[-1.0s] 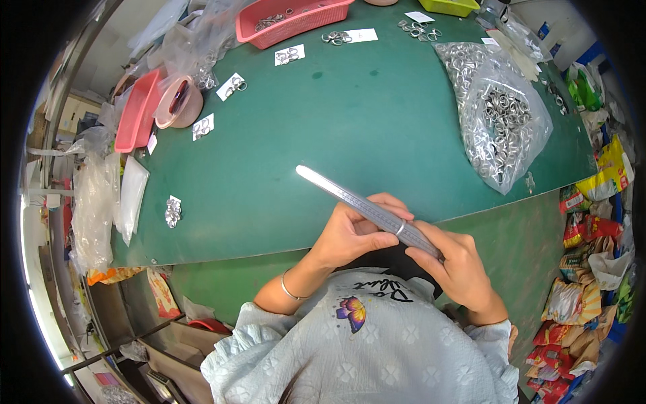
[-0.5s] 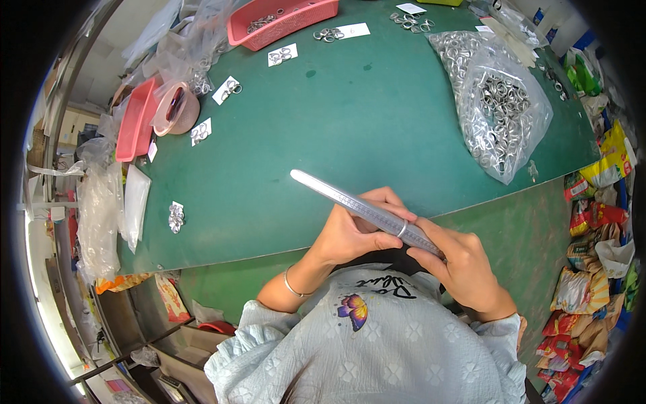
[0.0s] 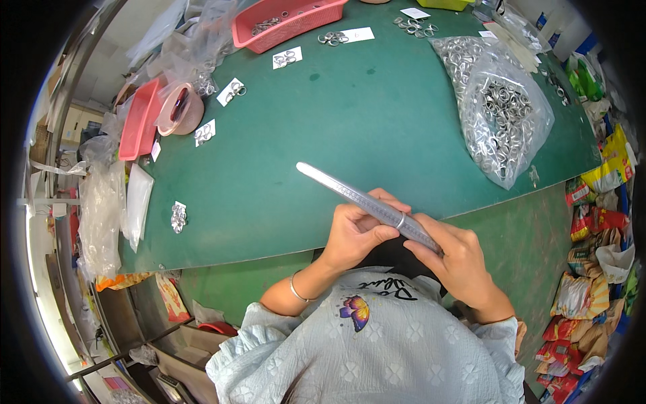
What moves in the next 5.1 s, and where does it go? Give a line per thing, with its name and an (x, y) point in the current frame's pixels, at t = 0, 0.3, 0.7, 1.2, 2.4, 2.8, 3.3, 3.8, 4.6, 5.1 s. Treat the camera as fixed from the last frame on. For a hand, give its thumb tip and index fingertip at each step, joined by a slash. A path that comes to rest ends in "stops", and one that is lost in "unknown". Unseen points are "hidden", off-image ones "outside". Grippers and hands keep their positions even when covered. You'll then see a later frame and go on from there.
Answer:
tapered metal ring-sizing stick: (371, 206) (379, 209) (384, 207) (420, 192) (456, 165) (512, 184) (517, 187) (471, 155) (410, 202) (387, 210)
silver ring: (401, 221) (408, 226) (376, 195) (337, 159) (404, 29) hidden hidden hidden hidden hidden
silver ring: hidden hidden hidden hidden hidden hidden hidden hidden (348, 169) (399, 222)
left hand: (403, 234)/(407, 210) (406, 237)/(415, 215) (346, 189)/(358, 176) (319, 154)/(336, 159) (415, 34)/(409, 33) (467, 82)/(479, 80) (500, 123)/(498, 122) (441, 198)/(455, 190) (346, 182)/(349, 156) (393, 230)/(403, 200)
right hand: (409, 246)/(417, 220) (413, 249)/(419, 224) (418, 245)/(423, 222) (443, 240)/(436, 236) (456, 205)/(452, 201) (500, 213)/(489, 205) (504, 218)/(498, 210) (443, 211)/(441, 198) (444, 247)/(438, 228) (425, 249)/(423, 226)

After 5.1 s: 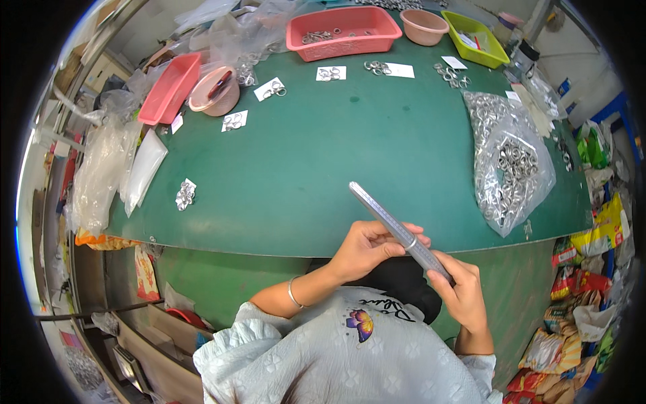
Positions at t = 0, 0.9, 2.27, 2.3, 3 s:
tapered metal ring-sizing stick: (402, 233) (397, 232) (414, 233) (416, 232) (419, 225)
silver ring: (412, 244) (409, 241) (372, 184) (367, 181) (248, 142)
left hand: (407, 250)/(418, 227) (408, 248)/(417, 237) (352, 185)/(377, 182) (352, 178)/(378, 177) (255, 140)/(249, 136)
right hand: (428, 273)/(430, 253) (422, 277)/(429, 256) (428, 274)/(432, 260) (429, 274)/(431, 261) (433, 249)/(416, 254)

